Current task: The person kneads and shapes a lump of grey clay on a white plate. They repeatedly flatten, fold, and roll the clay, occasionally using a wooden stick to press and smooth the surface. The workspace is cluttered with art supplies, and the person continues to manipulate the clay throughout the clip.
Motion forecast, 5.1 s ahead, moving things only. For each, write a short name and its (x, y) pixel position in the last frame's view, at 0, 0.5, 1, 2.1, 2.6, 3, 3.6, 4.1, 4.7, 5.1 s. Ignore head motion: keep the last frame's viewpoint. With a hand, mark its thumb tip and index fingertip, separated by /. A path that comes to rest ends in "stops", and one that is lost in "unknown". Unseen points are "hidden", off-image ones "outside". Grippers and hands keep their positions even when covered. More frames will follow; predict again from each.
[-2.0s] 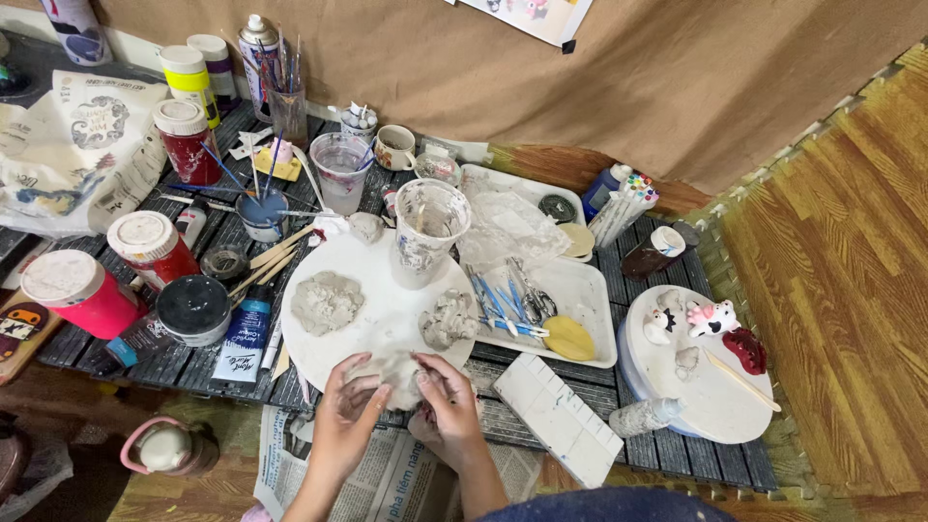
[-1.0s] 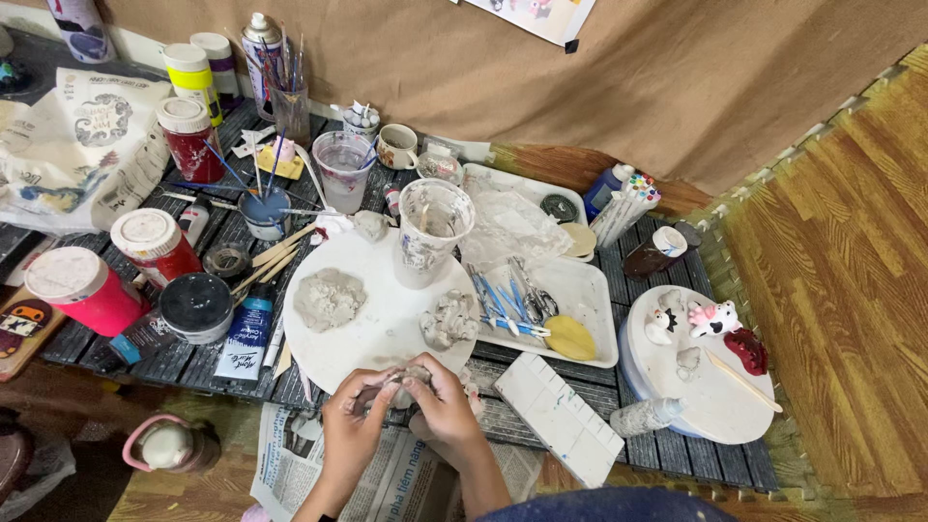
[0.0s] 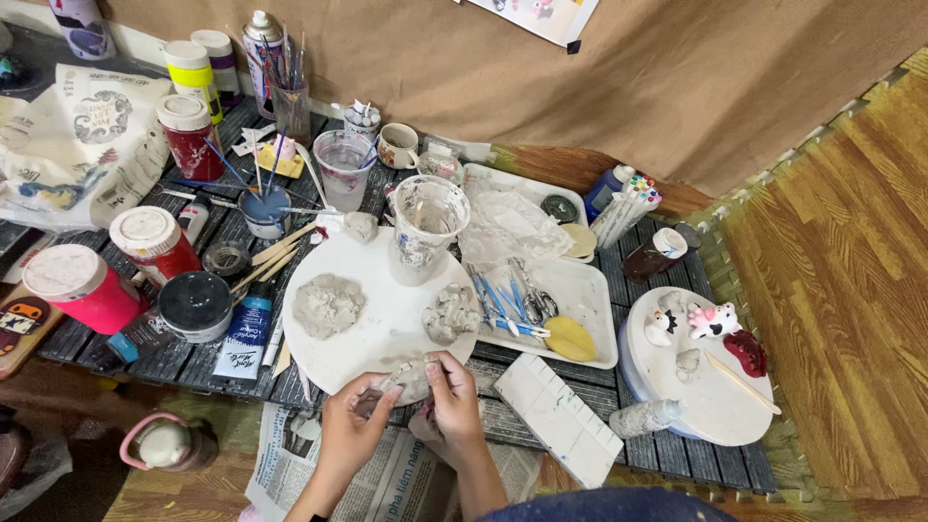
lump of grey clay: (405, 381) (412, 380) (409, 374) (394, 379) (394, 370) (380, 357) (401, 355) (401, 359) (405, 360) (408, 356)
left hand: (397, 390)/(395, 379) (412, 403)/(399, 377) (407, 397)/(399, 376) (380, 378)/(376, 375) (377, 377)/(379, 364) (374, 370)/(371, 353) (390, 427)/(379, 374) (396, 428)/(386, 386) (395, 435)/(392, 386) (396, 430)/(394, 384)
right hand: (428, 363)/(422, 364) (423, 367)/(423, 364) (417, 371)/(419, 357) (415, 369)/(411, 367) (409, 380)/(406, 350) (393, 368)/(391, 351) (412, 368)/(422, 350) (402, 385)/(406, 355) (410, 385)/(415, 346) (407, 397)/(404, 371)

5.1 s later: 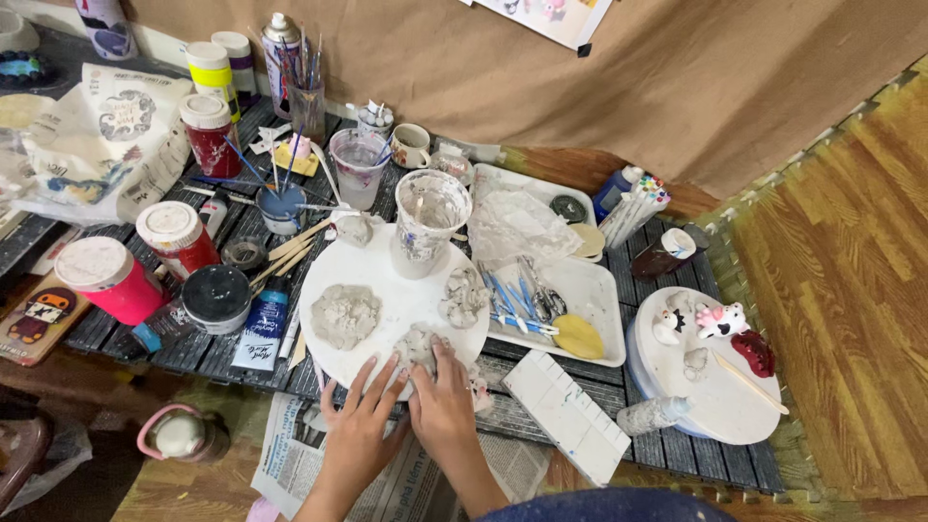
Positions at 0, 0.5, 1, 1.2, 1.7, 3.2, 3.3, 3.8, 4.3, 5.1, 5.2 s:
lump of grey clay: (418, 351) (413, 354) (412, 352) (412, 352) (413, 353) (421, 366) (423, 363) (413, 365) (411, 373) (406, 380) (404, 381)
left hand: (405, 422)/(404, 377) (409, 426)/(402, 375) (410, 422)/(402, 377) (411, 436)/(406, 373) (410, 427)/(403, 374) (410, 402)/(400, 336) (411, 386)/(403, 332) (396, 386)/(405, 331) (414, 322)/(420, 301) (424, 313)/(416, 291) (428, 324)/(425, 305)
right hand: (416, 391)/(414, 365) (422, 373)/(422, 350) (420, 369)/(425, 338) (413, 372)/(414, 341) (409, 371)/(415, 339) (413, 376)/(441, 334) (412, 374)/(440, 339) (419, 394)/(423, 373) (427, 405)/(420, 389) stops

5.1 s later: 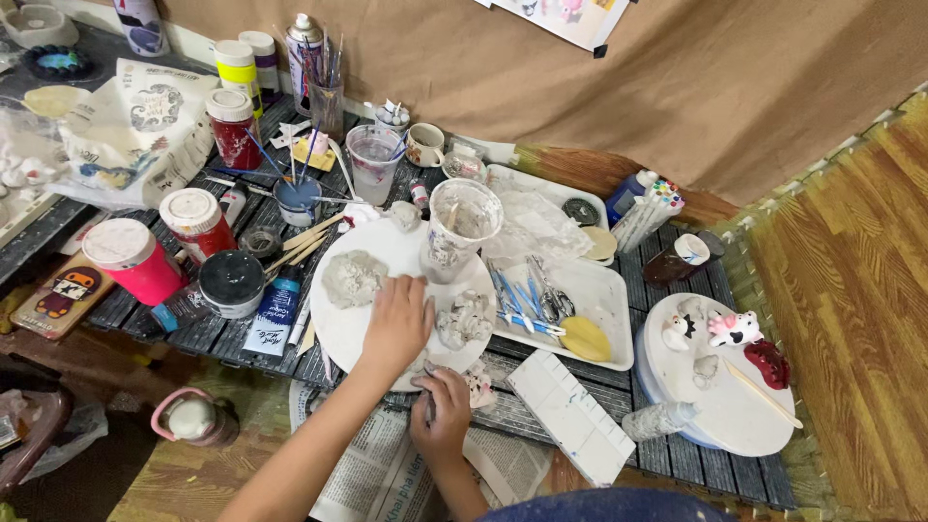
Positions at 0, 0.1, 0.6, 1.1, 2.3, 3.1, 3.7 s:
lump of grey clay: (409, 370) (407, 370) (403, 378) (403, 355) (417, 350) (419, 359) (406, 360)
left hand: (429, 305)/(422, 282) (433, 316)/(430, 297) (422, 314)/(428, 303) (406, 380)/(394, 332) (414, 349)/(419, 334) (402, 358)/(401, 341) (370, 379)/(385, 357)
right hand: (426, 396)/(422, 383) (424, 397)/(420, 385) (428, 393)/(431, 379) (429, 385)/(440, 364) (437, 358)/(432, 345) (429, 359)/(428, 344) (442, 382)/(421, 364)

